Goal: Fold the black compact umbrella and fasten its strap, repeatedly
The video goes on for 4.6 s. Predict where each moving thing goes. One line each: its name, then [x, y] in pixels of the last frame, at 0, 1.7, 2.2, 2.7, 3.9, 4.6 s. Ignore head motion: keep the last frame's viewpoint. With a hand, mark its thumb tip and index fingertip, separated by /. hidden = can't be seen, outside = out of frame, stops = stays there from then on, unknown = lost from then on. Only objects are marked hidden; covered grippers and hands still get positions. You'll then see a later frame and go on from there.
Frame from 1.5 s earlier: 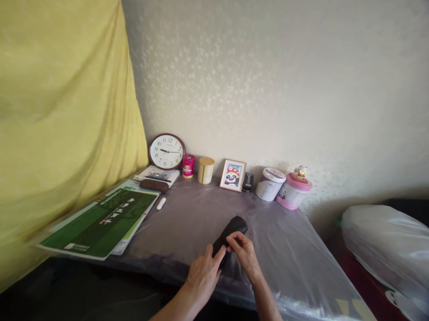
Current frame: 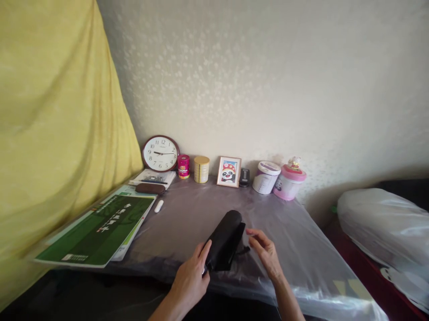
black compact umbrella: [224, 242] [229, 236] [227, 229] [222, 227] [230, 238] [230, 236]
left hand: [202, 271]/[210, 241] [205, 254]/[208, 237] [209, 257]/[203, 261] [205, 254]/[209, 240] [204, 272]/[215, 240] [217, 268]/[220, 238]
right hand: [250, 237]/[247, 233] [259, 243]/[252, 238] unknown

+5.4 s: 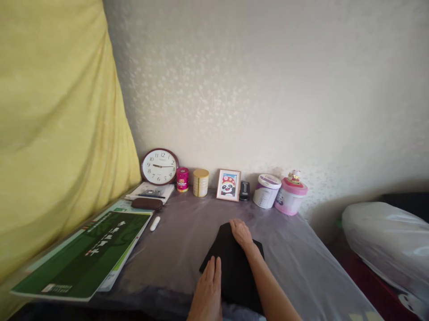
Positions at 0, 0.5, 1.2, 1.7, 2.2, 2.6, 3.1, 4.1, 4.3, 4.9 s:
left hand: [213, 308]/[218, 260] [212, 308]/[218, 259] [210, 309]/[216, 263] [210, 298]/[207, 261] [216, 297]/[219, 263] [211, 297]/[221, 263] [211, 299]/[216, 259] [213, 297]/[216, 259] [212, 298]/[216, 259] [212, 298]/[215, 263]
right hand: [232, 221]/[230, 225] [260, 255]/[259, 258] [224, 240]/[224, 237] [219, 240]/[219, 238] [214, 251]/[207, 251] [216, 243]/[211, 243] [227, 221]/[222, 223] [258, 251]/[256, 252] [252, 250]/[250, 251] [223, 234]/[224, 229]

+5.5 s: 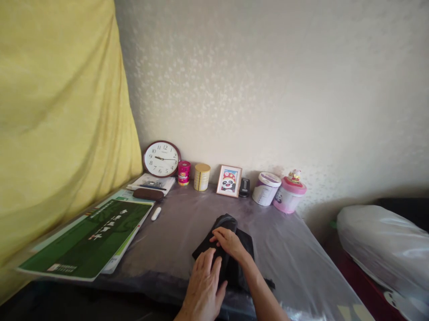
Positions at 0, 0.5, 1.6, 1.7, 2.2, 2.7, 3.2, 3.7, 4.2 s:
left hand: [219, 278]/[221, 257] [216, 279]/[218, 252] [218, 280]/[218, 248] [218, 280]/[218, 248] [210, 286]/[217, 248] [210, 287]/[216, 248] [210, 288]/[217, 248] [209, 287]/[214, 254] [218, 276]/[222, 257]
right hand: [215, 231]/[211, 237] [217, 242]/[211, 241] [223, 225]/[218, 222] [232, 221]/[230, 216] [254, 242]/[250, 245] [251, 240]/[250, 249] [241, 223]/[238, 228] [224, 220]/[225, 219] [216, 227]/[215, 226]

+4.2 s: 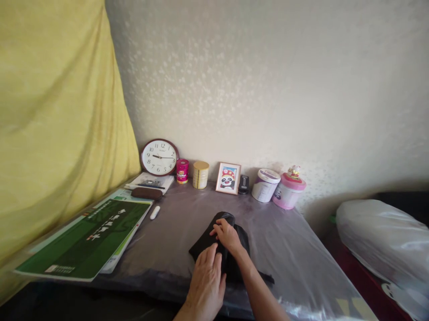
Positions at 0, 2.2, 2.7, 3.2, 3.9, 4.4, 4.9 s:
black compact umbrella: [220, 245] [234, 247] [225, 243] [228, 248] [230, 251] [227, 250] [223, 252]
left hand: [217, 274]/[221, 255] [208, 268]/[213, 243] [210, 276]/[218, 242] [208, 280]/[210, 244] [211, 286]/[210, 247] [212, 287]/[214, 249] [211, 277]/[210, 254]

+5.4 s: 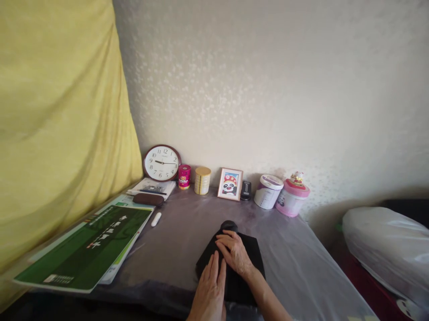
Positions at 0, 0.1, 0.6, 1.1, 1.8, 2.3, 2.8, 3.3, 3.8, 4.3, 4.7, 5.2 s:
left hand: [216, 304]/[223, 261] [216, 303]/[224, 261] [212, 311]/[223, 261] [212, 309]/[220, 260] [211, 309]/[218, 260] [211, 304]/[215, 263] [219, 295]/[223, 259] [215, 294]/[221, 261] [214, 292]/[218, 258] [218, 291]/[218, 256] [211, 301]/[217, 257] [209, 303]/[216, 261]
right hand: [219, 243]/[213, 244] [220, 240]/[215, 239] [224, 225]/[220, 223] [248, 229]/[246, 225] [241, 242]/[240, 244] [222, 237]/[223, 232] [216, 238]/[212, 244] [217, 243]/[212, 244] [231, 222]/[227, 221] [256, 247]/[252, 252] [246, 243]/[243, 245] [223, 233]/[224, 228]

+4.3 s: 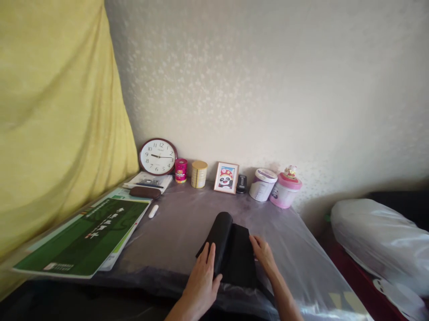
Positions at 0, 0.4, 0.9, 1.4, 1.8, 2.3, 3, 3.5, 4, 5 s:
left hand: [214, 274]/[214, 244] [207, 283]/[213, 244] [205, 285]/[212, 248] [207, 283]/[204, 243] [213, 278]/[216, 254] [210, 276]/[214, 247] [210, 278]/[211, 246] [213, 280]/[211, 244] [205, 285]/[210, 245] [205, 285]/[208, 246]
right hand: [250, 235]/[247, 240] [241, 231]/[238, 233] [219, 223]/[220, 219] [214, 227]/[212, 231] [214, 230]/[211, 235] [212, 238]/[207, 241] [225, 213]/[221, 212] [246, 236]/[242, 239] [235, 235]/[234, 232] [213, 228]/[212, 227]

